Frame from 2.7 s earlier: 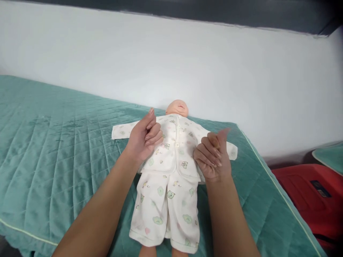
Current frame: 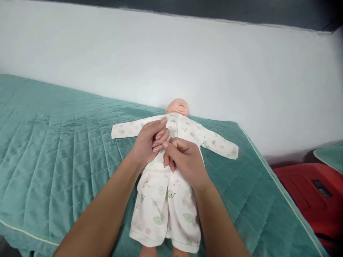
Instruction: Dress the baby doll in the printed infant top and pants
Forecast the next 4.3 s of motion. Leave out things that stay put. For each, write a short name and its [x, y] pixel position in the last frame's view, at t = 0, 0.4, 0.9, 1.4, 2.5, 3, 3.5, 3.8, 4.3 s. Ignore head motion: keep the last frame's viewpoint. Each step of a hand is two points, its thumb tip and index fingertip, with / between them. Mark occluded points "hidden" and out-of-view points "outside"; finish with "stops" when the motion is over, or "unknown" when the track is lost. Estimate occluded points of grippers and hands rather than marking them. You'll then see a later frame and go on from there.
left hand: [169, 117]/[156, 139] [169, 117]/[164, 136] [172, 119]/[170, 135] [175, 125]/[171, 137] [173, 141]/[161, 138] [172, 148]/[158, 140] [178, 145]/[162, 137] [179, 143]/[163, 136] [176, 139]/[160, 134]
right hand: [164, 142]/[172, 162] [169, 138]/[174, 156] [173, 135]/[177, 150] [174, 136]/[180, 149] [179, 141]/[188, 149] [178, 145]/[188, 150] [181, 142]/[188, 150] [182, 141]/[185, 150] [179, 139]/[185, 150]

